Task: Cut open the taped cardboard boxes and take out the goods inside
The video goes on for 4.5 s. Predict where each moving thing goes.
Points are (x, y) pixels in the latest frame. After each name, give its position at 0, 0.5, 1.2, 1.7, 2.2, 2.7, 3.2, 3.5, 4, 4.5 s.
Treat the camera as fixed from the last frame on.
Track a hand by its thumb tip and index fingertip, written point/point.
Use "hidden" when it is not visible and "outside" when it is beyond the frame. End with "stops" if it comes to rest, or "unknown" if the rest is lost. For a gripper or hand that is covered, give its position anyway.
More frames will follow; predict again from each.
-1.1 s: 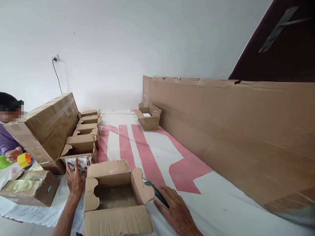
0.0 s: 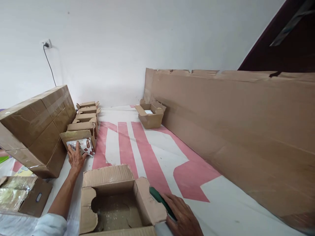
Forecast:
open empty cardboard box with notched flaps: (117, 205) (117, 205) (117, 205) (117, 205) (117, 205) (98, 176) (75, 155) (74, 155) (70, 165) (70, 165)
left hand: (86, 152)/(78, 142) (86, 149)/(79, 139) (81, 152)/(78, 142) (78, 155)/(81, 146) (77, 154)/(81, 146) (90, 195)/(91, 193) (68, 164)/(73, 160) (70, 167)/(74, 154) (65, 226)/(70, 213) outside
right hand: (164, 208)/(158, 194) (164, 208)/(159, 194) (161, 206)/(157, 195) (161, 205)/(157, 194) (162, 205)/(157, 195) (163, 206)/(157, 194) (164, 204)/(157, 193) (174, 200)/(168, 188) (188, 208)/(182, 195) unknown

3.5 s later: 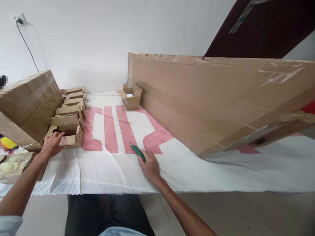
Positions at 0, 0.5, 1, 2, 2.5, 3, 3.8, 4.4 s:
small cardboard box with shiny tape: (16, 167) (16, 167) (16, 167) (97, 167) (98, 165) (97, 165) (100, 164) (100, 164)
left hand: (63, 145)/(65, 135) (63, 180)/(66, 173) outside (73, 172)/(75, 163) (75, 170)/(77, 163) (75, 168)/(76, 168) (77, 167)/(78, 171) (76, 169)/(81, 171)
right hand: (141, 156)/(138, 149) (149, 159)/(147, 153) unknown

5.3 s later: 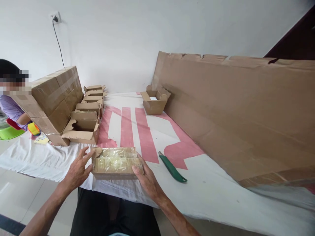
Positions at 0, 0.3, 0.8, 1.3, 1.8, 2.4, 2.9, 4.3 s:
green utility knife: (173, 168) (173, 168) (173, 168) (173, 168) (173, 168) (173, 168) (166, 157) (135, 145)
left hand: (90, 163)/(95, 151) (90, 164)/(96, 158) (92, 166)/(96, 165) (93, 167)/(101, 160) (92, 169)/(101, 158) (93, 167)/(101, 161) (96, 164)/(103, 158) (99, 161)/(99, 160)
right hand: (133, 164)/(133, 151) (122, 155)/(123, 150) (101, 154)/(104, 155) (98, 152)/(99, 158) (103, 156)/(100, 160) (153, 154)/(154, 152) (166, 163)/(167, 164) (139, 151)/(138, 148)

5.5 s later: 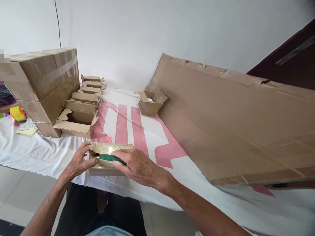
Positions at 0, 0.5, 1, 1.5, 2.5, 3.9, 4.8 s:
small cardboard box with shiny tape: (111, 159) (112, 159) (121, 160) (123, 159) (115, 160) (117, 172) (116, 167)
green utility knife: (111, 159) (122, 158) (137, 161) (165, 158) (159, 168) stops
left hand: (97, 159)/(99, 152) (99, 159)/(99, 152) (106, 161)/(106, 153) (107, 160)/(107, 148) (99, 153)/(98, 141) (107, 173)/(99, 170) (107, 166)/(93, 167)
right hand: (114, 160)/(112, 162) (122, 160)/(124, 162) (139, 164)/(138, 165) (168, 158)/(160, 155) (138, 160)/(137, 149) (129, 169)/(128, 170) (126, 169)/(129, 165)

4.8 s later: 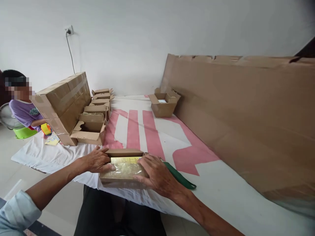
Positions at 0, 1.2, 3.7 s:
small cardboard box with shiny tape: (124, 169) (121, 163) (124, 165)
yellow snack box: (125, 162) (125, 162) (127, 154)
left hand: (116, 168)/(104, 169) (112, 176)/(107, 159) (98, 135)/(89, 135)
right hand: (135, 172)/(137, 168) (137, 167)/(135, 162) (138, 162)/(132, 153)

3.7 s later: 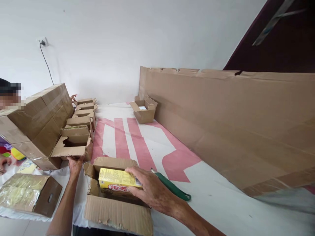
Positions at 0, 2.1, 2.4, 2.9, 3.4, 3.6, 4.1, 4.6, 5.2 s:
yellow snack box: (118, 181) (120, 177) (117, 173) (111, 161) (103, 142) (103, 144) (104, 143) (105, 144) (103, 135)
right hand: (132, 187)/(124, 174) (131, 175)/(126, 164) (127, 168)/(123, 158) (121, 149)/(119, 143) (112, 145)/(112, 137) (112, 144)/(111, 138) (112, 145)/(111, 141) (112, 145)/(111, 144) (113, 138)/(110, 130)

